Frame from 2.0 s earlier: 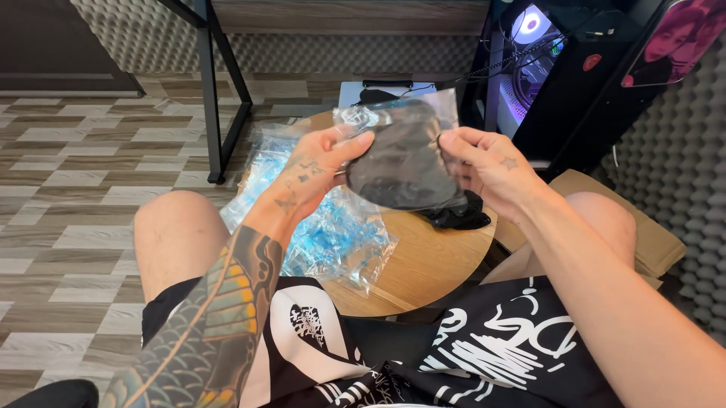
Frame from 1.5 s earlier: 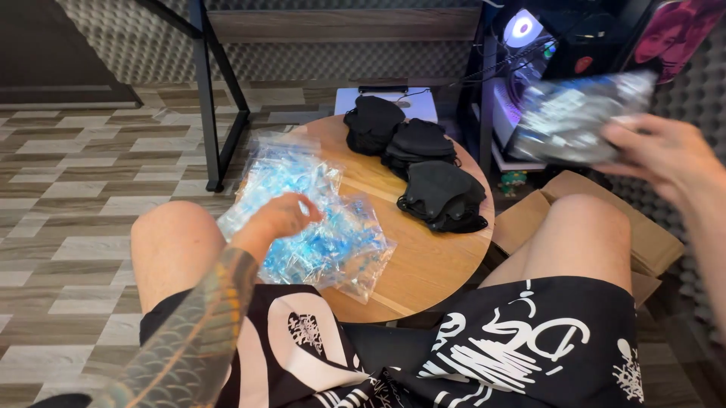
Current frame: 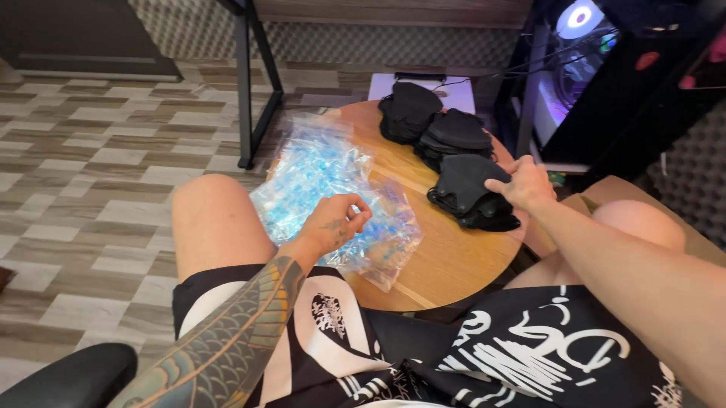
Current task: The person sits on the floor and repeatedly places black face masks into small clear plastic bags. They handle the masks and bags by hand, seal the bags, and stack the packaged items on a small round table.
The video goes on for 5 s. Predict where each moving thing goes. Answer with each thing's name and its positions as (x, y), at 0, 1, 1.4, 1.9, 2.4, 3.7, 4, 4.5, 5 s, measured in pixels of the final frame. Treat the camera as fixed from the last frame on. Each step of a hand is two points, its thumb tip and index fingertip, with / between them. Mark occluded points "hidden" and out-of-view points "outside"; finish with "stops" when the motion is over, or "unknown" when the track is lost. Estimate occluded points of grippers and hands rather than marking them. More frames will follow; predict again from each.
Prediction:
bunch of black face masks: (470, 181) (462, 157) (405, 200) (407, 207) (404, 208) (402, 199) stops
black face mask: hidden hidden hidden hidden hidden (471, 180) (474, 175) (458, 140) hidden
left hand: (366, 217)/(369, 216) (406, 201)/(392, 196) (386, 194)/(385, 200) (395, 204)/(395, 209) (392, 201)/(389, 208) (394, 199)/(392, 204) (395, 197)/(393, 205) (398, 179)/(393, 192) (408, 187)/(406, 197)
right hand: (485, 185)/(509, 171) (495, 158)/(497, 150) (470, 177)/(470, 184) (492, 183)/(510, 180) (518, 170)/(520, 165) (492, 188)/(505, 186) (506, 178)/(510, 180) (495, 145)/(494, 146) (461, 174)/(468, 176)

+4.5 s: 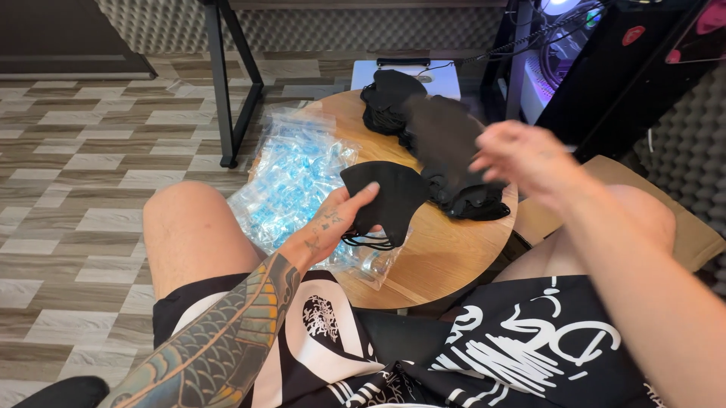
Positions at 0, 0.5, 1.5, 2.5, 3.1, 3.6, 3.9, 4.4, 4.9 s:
black face mask: hidden (450, 168) (484, 140) hidden hidden hidden hidden hidden hidden
black face mask: hidden hidden hidden (459, 172) (482, 136) (388, 195) hidden hidden hidden
left hand: (383, 182)/(379, 194) (393, 191)/(393, 199) (384, 189)/(388, 198) (386, 191)/(386, 197) (388, 184)/(387, 195) (396, 183)/(391, 195) (389, 183)/(387, 189) stops
right hand: (483, 140)/(482, 140) (449, 170)/(456, 171) (512, 137)/(514, 137) (479, 177)/(496, 176) (514, 142)/(513, 136) (422, 194)/(422, 198) (420, 187)/(426, 193) (484, 173)/(499, 173) (487, 173)/(493, 175)

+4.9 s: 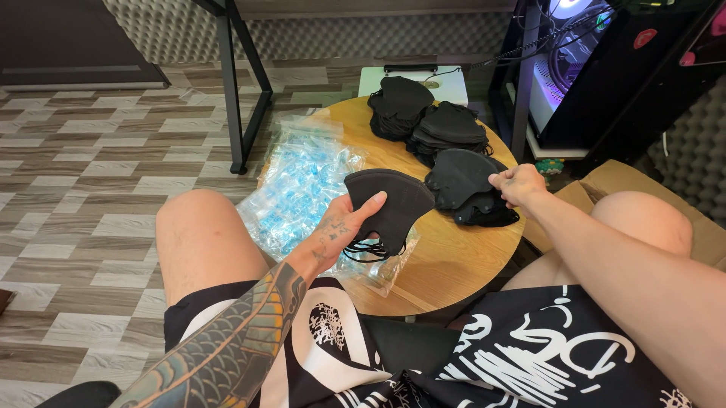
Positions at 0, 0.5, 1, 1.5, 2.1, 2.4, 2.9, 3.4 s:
black face mask: (465, 176) (493, 136) (394, 204) hidden hidden hidden hidden hidden
black face mask: hidden (471, 173) (471, 173) (463, 177) (466, 178) (467, 176) (429, 149) hidden
left hand: (389, 193)/(389, 198) (386, 194)/(393, 201) (383, 172)/(371, 193) (400, 197)/(395, 202) (400, 195)/(395, 200) (399, 196)/(394, 202) (379, 175)/(383, 198) (396, 196)/(388, 200)
right hand: (492, 178)/(498, 180) (525, 132)/(523, 130) (427, 203)/(432, 194) (484, 179)/(505, 178) (481, 187)/(496, 185) (497, 179)/(505, 176) (471, 151)/(467, 151) (479, 178)/(496, 178)

